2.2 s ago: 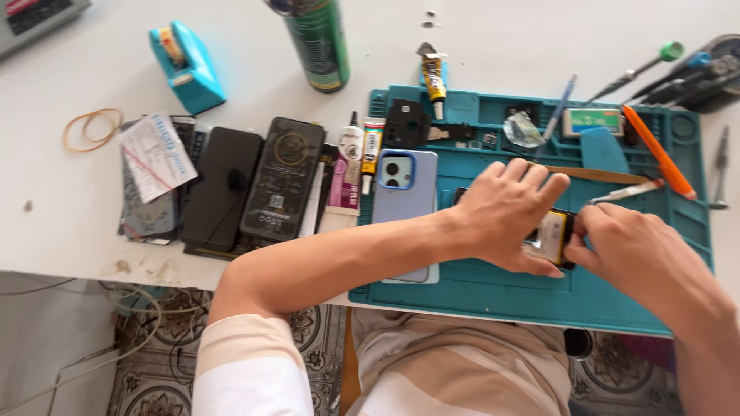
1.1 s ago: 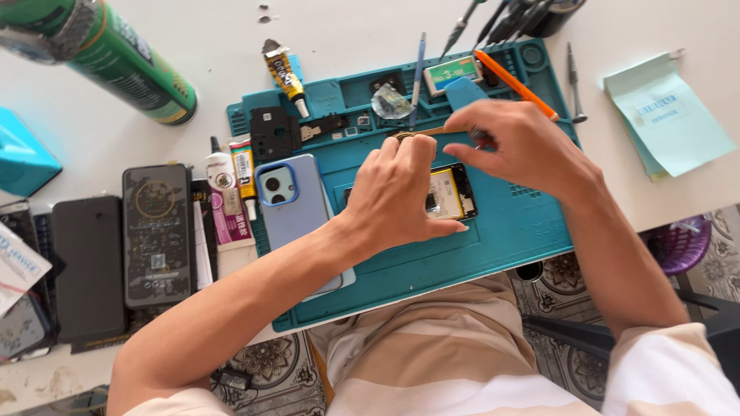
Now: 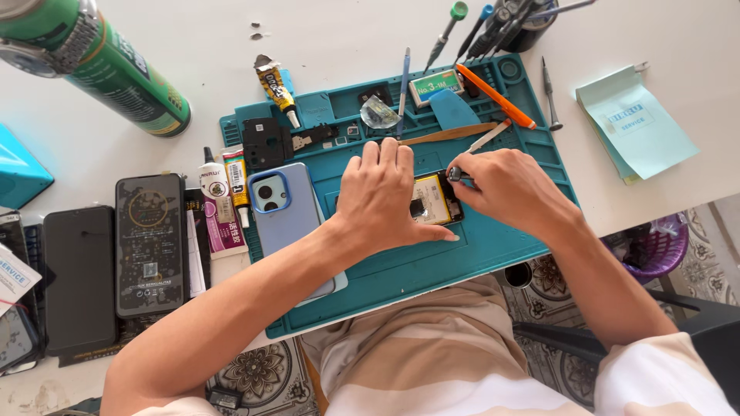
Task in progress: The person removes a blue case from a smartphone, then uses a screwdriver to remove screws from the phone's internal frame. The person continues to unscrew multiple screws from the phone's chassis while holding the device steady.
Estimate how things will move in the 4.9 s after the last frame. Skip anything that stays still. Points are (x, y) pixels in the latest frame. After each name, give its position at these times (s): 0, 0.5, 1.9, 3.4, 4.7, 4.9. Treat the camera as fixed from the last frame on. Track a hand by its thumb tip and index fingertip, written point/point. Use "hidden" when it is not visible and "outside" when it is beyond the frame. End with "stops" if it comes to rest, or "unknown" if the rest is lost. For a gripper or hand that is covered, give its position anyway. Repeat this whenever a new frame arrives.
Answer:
gray precision screwdriver: (461, 177) (452, 169) (441, 134) (446, 168) (442, 162) (441, 160)
left hand: (450, 243)/(397, 170) (451, 241)/(399, 172) (451, 242)/(401, 171) (451, 242)/(415, 169) (449, 250)/(401, 179) (448, 249)/(402, 181)
right hand: (455, 187)/(459, 173) (458, 187)/(465, 174) (438, 154)/(450, 145) (445, 183)/(447, 165) (440, 190)/(450, 172) (443, 187)/(448, 172)

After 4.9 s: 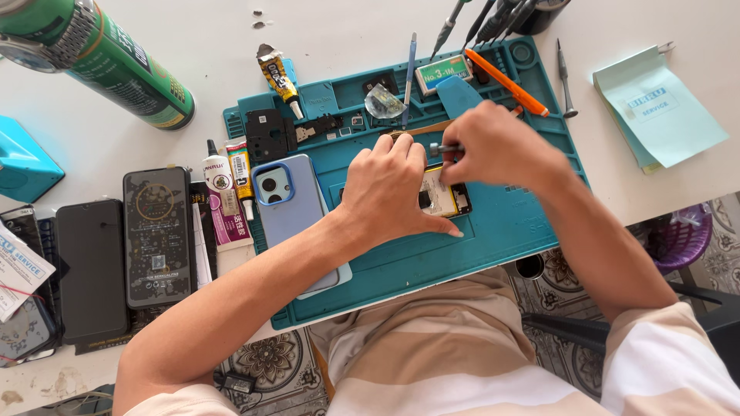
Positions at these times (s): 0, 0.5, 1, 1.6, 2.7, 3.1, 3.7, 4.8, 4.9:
gray precision screwdriver: (447, 149) (465, 125) (483, 105) (500, 160) (487, 172) (483, 167) (475, 173) (495, 167) (496, 160)
left hand: (453, 240)/(407, 170) (455, 239)/(407, 171) (457, 237)/(408, 168) (452, 225)/(434, 161) (460, 232)/(458, 167) (452, 216)/(470, 171) (450, 182)/(445, 182) (443, 177)/(431, 168) (447, 180)/(443, 159)
right hand: (449, 176)/(455, 161) (457, 146)/(461, 133) (466, 119)/(470, 112) (487, 167)/(507, 139) (466, 172)/(511, 162) (497, 149)/(516, 158) (487, 169)/(494, 159) (515, 164)/(534, 153) (522, 162)/(539, 152)

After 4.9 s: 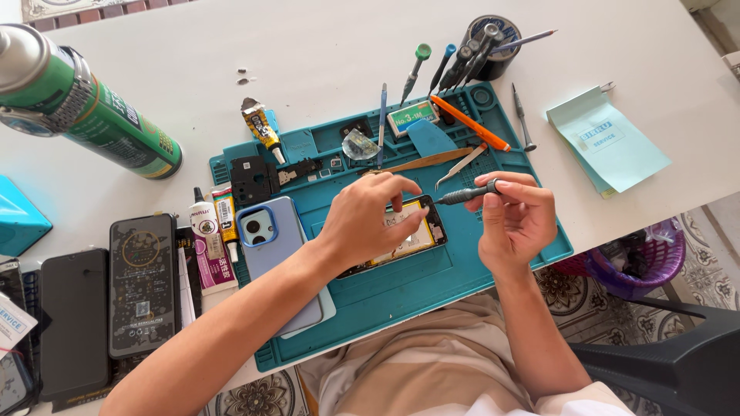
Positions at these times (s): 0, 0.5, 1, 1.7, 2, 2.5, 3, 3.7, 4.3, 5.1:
gray precision screwdriver: (465, 194) (472, 194) (466, 223) (464, 231) (460, 234) (461, 236) (462, 236) (459, 233) (460, 232) (470, 197)
left hand: (422, 214)/(417, 195) (407, 198)/(403, 196) (403, 193)/(403, 189) (402, 178)/(404, 174) (438, 255)/(444, 205) (429, 293)/(406, 267) (437, 279)/(449, 223) (434, 281)/(439, 243) (432, 274)/(441, 227) (427, 243)/(426, 212)
right hand: (488, 195)/(503, 185) (496, 191)/(509, 182) (479, 207)/(489, 200) (474, 219)/(490, 220) (465, 220)/(482, 223) (467, 224)/(482, 228) (470, 228)/(483, 224) (460, 239)/(476, 219) (467, 231)/(478, 219) (498, 193)/(520, 192)

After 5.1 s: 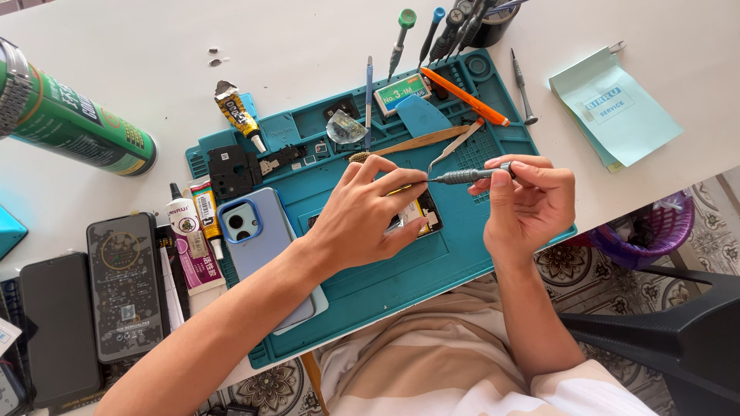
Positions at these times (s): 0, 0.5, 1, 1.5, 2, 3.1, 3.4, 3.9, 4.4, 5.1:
gray precision screwdriver: (466, 176) (458, 214) (453, 219) (448, 223) (446, 224) (453, 224) (453, 223) (470, 198) (460, 213) (458, 188)
left hand: (422, 226)/(420, 193) (413, 208)/(396, 167) (413, 199)/(404, 163) (431, 261)/(436, 227) (431, 273)/(442, 223) (430, 265)/(385, 239) (437, 285)/(372, 252) (414, 224)/(408, 219) (416, 240)/(417, 233) (420, 204)/(414, 190)
right hand: (496, 171)/(519, 169) (473, 202)/(496, 195) (464, 213)/(483, 204) (460, 218)/(473, 207) (453, 225)/(465, 214) (461, 222)/(477, 213) (463, 222)/(480, 213) (497, 192)/(519, 188) (478, 194)/(498, 192) (497, 184)/(518, 181)

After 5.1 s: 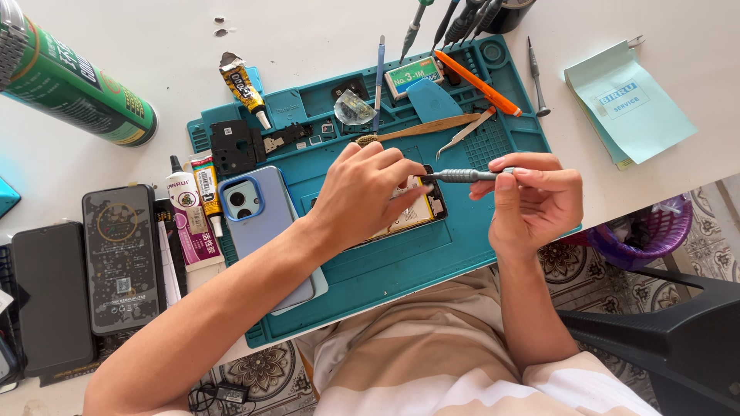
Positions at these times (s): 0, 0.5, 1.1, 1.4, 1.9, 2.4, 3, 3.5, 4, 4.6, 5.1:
opened smartphone with exposed battery: (383, 208) (380, 208) (380, 208) (379, 204) (359, 149) (338, 144) (336, 142) (340, 142) (346, 145) stops
gray precision screwdriver: (465, 176) (471, 172) (491, 181) (486, 179) (477, 175) (436, 196) (434, 186) (431, 187) (427, 189) stops
left hand: (425, 191)/(420, 176) (400, 153)/(406, 134) (432, 238)/(386, 167) (430, 232)/(378, 183) (397, 121)/(385, 113) (303, 79)/(362, 85) (303, 90)/(337, 59) (302, 99)/(337, 55) (366, 134)/(338, 55) (353, 117)/(341, 67) (358, 120)/(342, 69)
right hand: (505, 174)/(526, 172) (502, 163)/(523, 165) (521, 157)/(540, 166) (510, 153)/(528, 161) (476, 155)/(485, 143) (446, 198)/(456, 186) (442, 185)/(454, 177) (433, 183)/(448, 181) (415, 197)/(424, 180) (409, 209)/(420, 158) (420, 206)/(429, 146)

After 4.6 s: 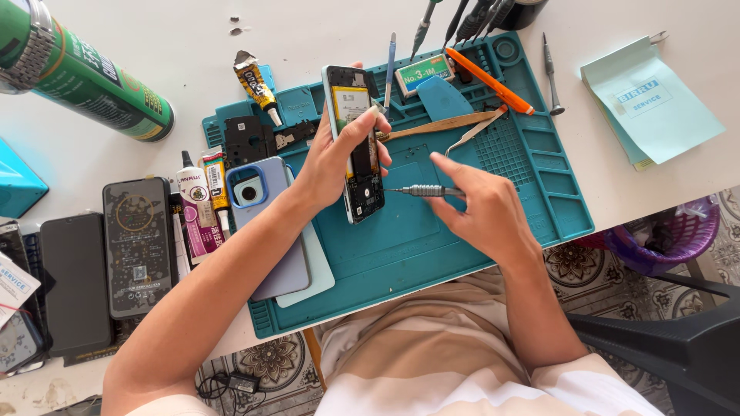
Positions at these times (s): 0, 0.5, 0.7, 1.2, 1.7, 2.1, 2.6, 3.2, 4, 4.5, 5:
gray precision screwdriver: (431, 191) (434, 189) (436, 186) (441, 195) (435, 195) (435, 195) (433, 197) (434, 198) (433, 196) (433, 196) (443, 180)
left hand: (364, 114)/(355, 64) (369, 117)/(355, 66) (372, 117)/(357, 67) (372, 116)/(357, 68) (374, 115)/(360, 66) (374, 116)/(363, 67) (373, 117)/(360, 66) (372, 117)/(359, 67) (375, 127)/(370, 62) stops
right hand: (419, 206)/(431, 156) (431, 204)/(441, 144) (430, 200)/(443, 152) (440, 189)/(450, 186) (425, 204)/(428, 184) (424, 206)/(428, 188) (422, 206)/(426, 188) (422, 209)/(426, 190) (420, 210)/(448, 156) (425, 206)/(429, 164) (437, 183)/(443, 170)

